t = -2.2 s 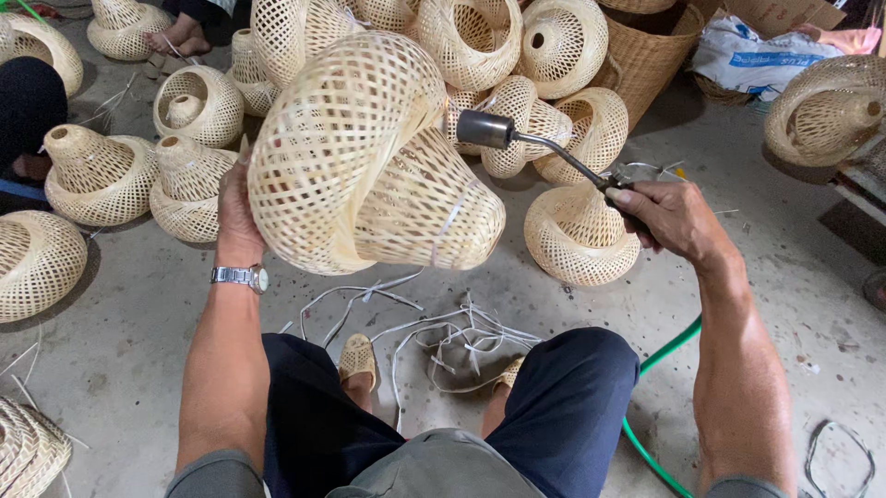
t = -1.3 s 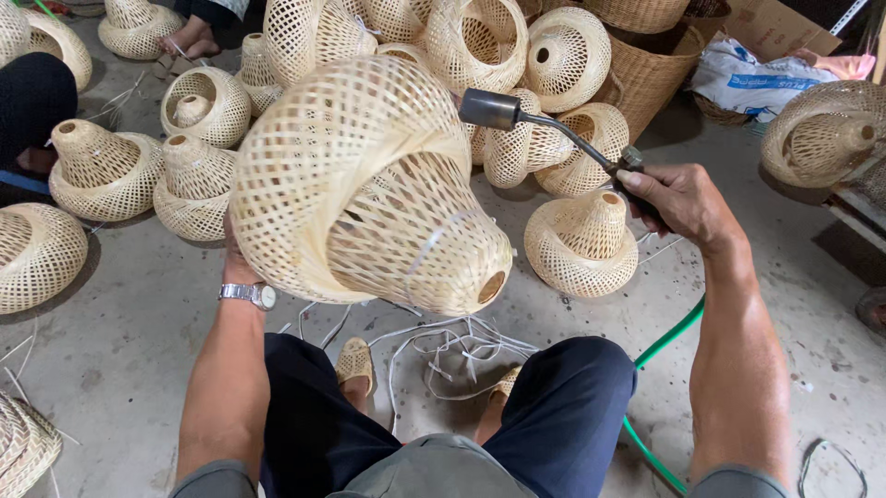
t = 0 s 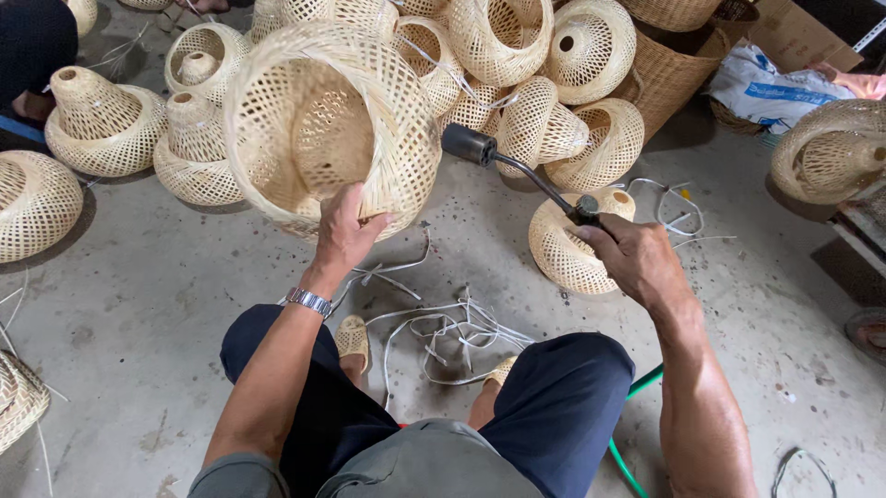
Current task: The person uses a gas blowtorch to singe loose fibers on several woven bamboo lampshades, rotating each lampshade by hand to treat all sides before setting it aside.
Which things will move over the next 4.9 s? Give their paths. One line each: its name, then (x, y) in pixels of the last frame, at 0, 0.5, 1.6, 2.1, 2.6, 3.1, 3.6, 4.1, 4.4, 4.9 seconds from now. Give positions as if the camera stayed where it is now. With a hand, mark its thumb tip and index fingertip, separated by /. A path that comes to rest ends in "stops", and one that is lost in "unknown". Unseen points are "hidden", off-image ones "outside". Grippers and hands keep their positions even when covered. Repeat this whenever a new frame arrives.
woven bamboo lampshade: (332, 131) (337, 119) (407, 176) (437, 181) (505, 213) (468, 247) (371, 180) (355, 175) (399, 204) (394, 179)
gas blowtorch with green hose: (537, 180) (564, 154) (549, 103) (552, 88) (538, 115) (556, 113) (676, 140) (565, 188) (477, 219) (471, 203)
left hand: (390, 217)/(367, 189) (367, 250)/(362, 226) (390, 268)/(407, 254) (498, 274)/(499, 257) (461, 206)/(418, 141) (396, 235)/(399, 232) (317, 222)/(349, 225) (337, 233)/(323, 237) (383, 260)/(354, 257) (384, 257)/(341, 245)
right hand: (581, 236)/(583, 232) (612, 203)/(611, 230) (590, 155)/(612, 163) (517, 189)/(582, 173) (561, 187)/(586, 176) (572, 177)/(602, 173) (649, 208)/(659, 219) (588, 248)/(597, 244) (509, 256)/(524, 241) (494, 235)/(516, 227)

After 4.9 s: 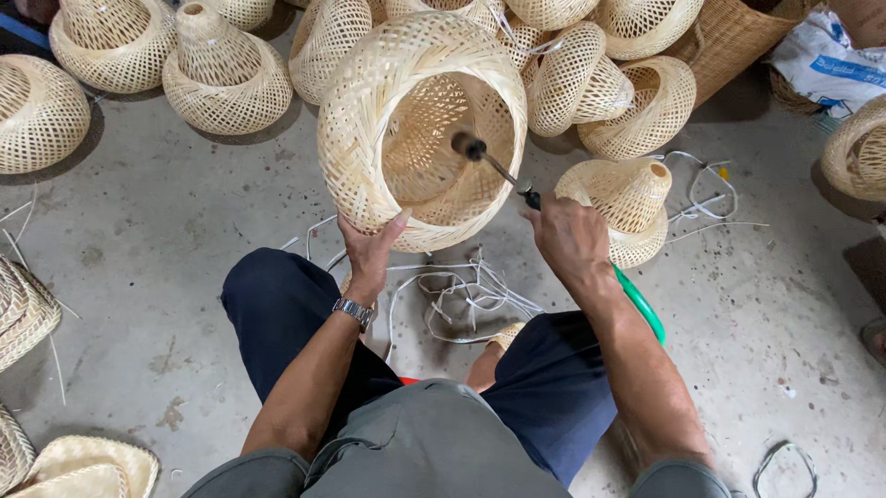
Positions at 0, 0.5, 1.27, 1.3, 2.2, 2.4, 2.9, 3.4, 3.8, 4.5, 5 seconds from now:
woven bamboo lampshade: (422, 133) (446, 128) (446, 121) (444, 121) (475, 132) (490, 129) (557, 161) (545, 141) (545, 184) (533, 128) (509, 163)
gas blowtorch with green hose: (504, 172) (511, 145) (492, 156) (492, 156) (506, 141) (563, 158) (599, 167) (566, 239) (586, 168) (565, 223) (567, 155)
left hand: (402, 218)/(356, 197) (406, 218)/(379, 190) (410, 219)/(371, 188) (410, 218)/(371, 188) (426, 211)/(405, 190) (443, 202)/(420, 180) (491, 212)/(471, 188) (485, 205)/(450, 164) (473, 208)/(471, 196) (469, 194)/(421, 123) (433, 202)/(428, 189)
right hand: (524, 210)/(549, 205) (533, 195)/(557, 189) (515, 196)/(536, 192) (516, 198)/(537, 193) (527, 193)/(549, 193) (572, 211)/(596, 211) (602, 226)/(625, 229) (594, 270)/(600, 273) (594, 227)/(616, 215) (606, 250)/(622, 263) (586, 224)/(586, 227)

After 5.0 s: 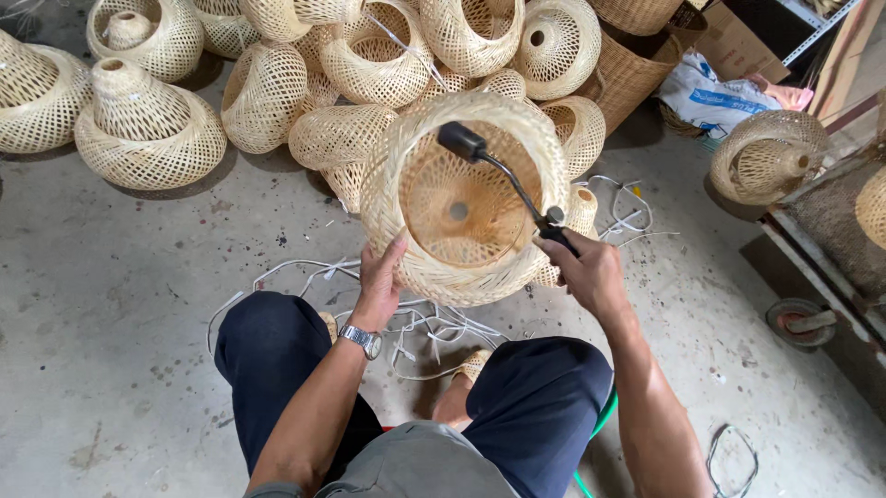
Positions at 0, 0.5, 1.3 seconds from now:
woven bamboo lampshade: (465, 198) (387, 144) (387, 118)
gas blowtorch with green hose: (519, 187) (538, 276) (581, 240)
left hand: (399, 241)/(390, 229) (362, 210)/(329, 208) (309, 163)/(298, 132)
right hand: (545, 246)/(544, 249) (575, 322)/(574, 328) (612, 295)/(605, 317)

